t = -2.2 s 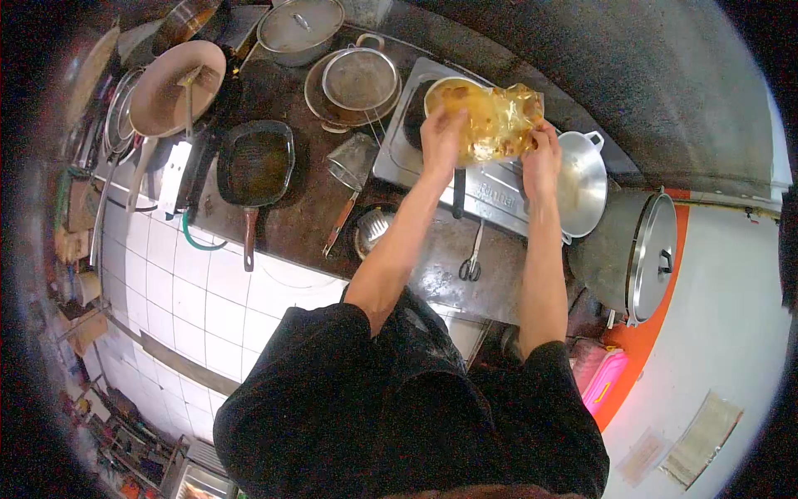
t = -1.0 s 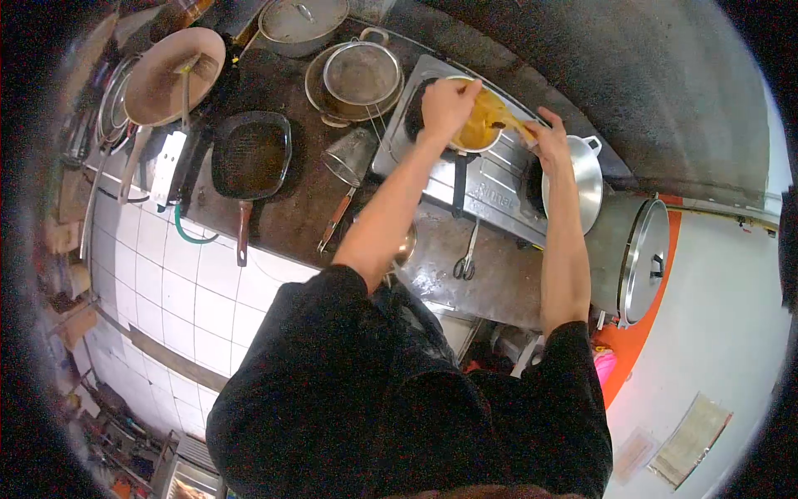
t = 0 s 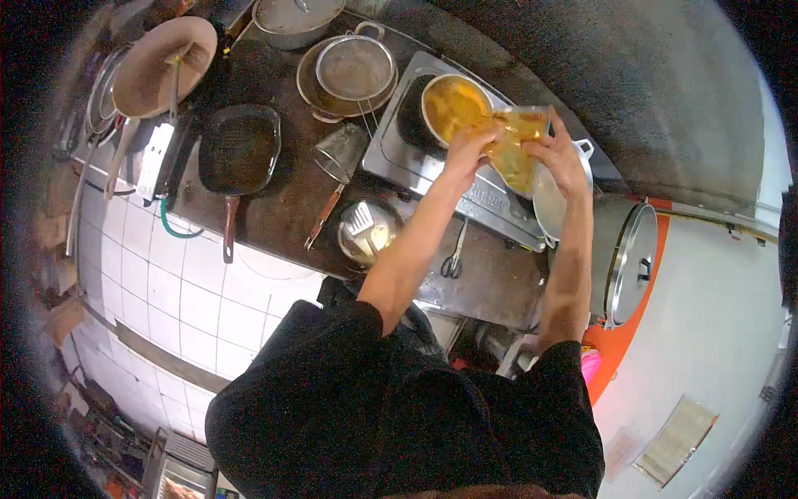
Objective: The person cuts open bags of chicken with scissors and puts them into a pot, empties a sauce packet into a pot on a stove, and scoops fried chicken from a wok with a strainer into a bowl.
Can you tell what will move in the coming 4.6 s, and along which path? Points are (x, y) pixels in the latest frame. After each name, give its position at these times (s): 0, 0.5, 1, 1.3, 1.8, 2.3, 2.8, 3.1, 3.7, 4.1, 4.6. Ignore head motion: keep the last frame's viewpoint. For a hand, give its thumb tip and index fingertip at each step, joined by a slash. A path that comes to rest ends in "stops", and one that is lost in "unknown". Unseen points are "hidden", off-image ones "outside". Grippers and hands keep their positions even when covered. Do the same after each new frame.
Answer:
clear packet of yellow sauce: (512, 146) (519, 148) (521, 147) (517, 138) (520, 130) (522, 131) (522, 132) (521, 134) (512, 145) (535, 334) (417, 447)
left hand: (497, 132)/(494, 125) (509, 131)/(509, 125) (504, 127)/(508, 124) (501, 128)/(505, 126) (506, 128)/(507, 126) (507, 124)/(505, 121) (504, 124)/(501, 122) (504, 124)/(502, 122) (496, 155)/(481, 153) (518, 338)/(522, 332) (439, 419)/(436, 413)
right hand: (531, 139)/(554, 112) (531, 124)/(533, 127) (510, 114)/(518, 109) (508, 112)/(513, 105) (522, 98)/(528, 102) (516, 92)/(523, 91) (516, 90)/(525, 92) (514, 89)/(523, 92) (538, 123)/(538, 127) (514, 342)/(524, 332) (412, 446)/(412, 446)

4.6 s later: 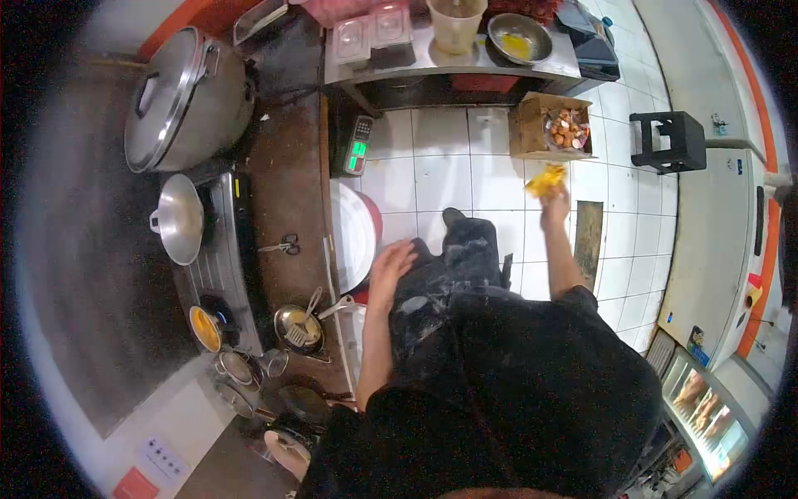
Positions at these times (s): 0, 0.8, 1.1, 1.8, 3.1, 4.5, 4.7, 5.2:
clear packet of yellow sauce: (545, 182) (571, 151) hidden hidden hidden hidden hidden hidden
left hand: (402, 249)/(406, 242) (428, 354)/(430, 350) (481, 393)/(479, 390) (524, 419)/(522, 416) (384, 491)/(385, 488) (406, 497)/(405, 497) (424, 496)/(425, 497) (424, 495)/(425, 495)
right hand: (550, 184)/(555, 178) (460, 253)/(461, 238) (467, 249)/(460, 246) (393, 478)/(387, 474) outside outside outside outside

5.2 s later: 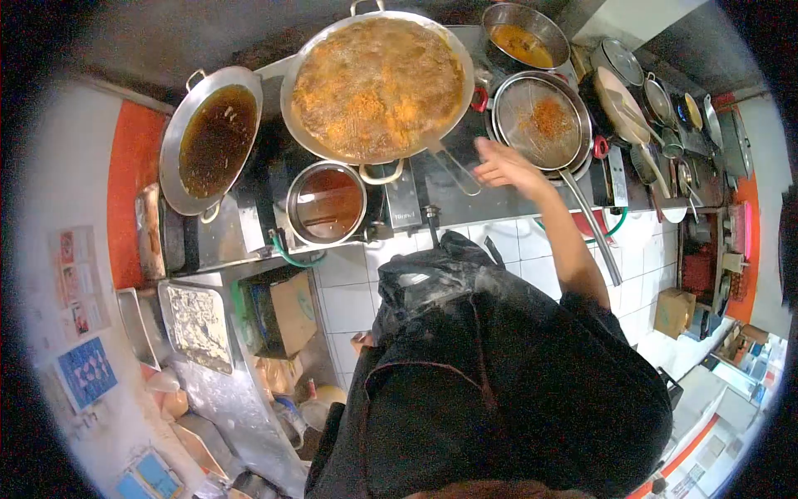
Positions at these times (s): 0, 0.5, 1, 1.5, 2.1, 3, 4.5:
small mesh skimmer with flat handle: (405, 110) (405, 110) (405, 110) (405, 110) (407, 104) (399, 87) (497, 87)
large mesh strainer with long tubular handle: (540, 122) (541, 124) (565, 26) (529, 42) stops
left hand: (370, 331)/(359, 331) (357, 314)/(345, 314) (377, 310)/(365, 308) (399, 330)/(387, 332) (385, 321)/(376, 321) (375, 330)/(371, 331) (373, 325)/(367, 323)
right hand: (485, 156)/(486, 150) (557, 223)/(558, 224) (590, 99)/(584, 101) (583, 99)/(563, 98) (439, 160)/(431, 162) (453, 173)/(442, 177) (538, 214)/(524, 209)

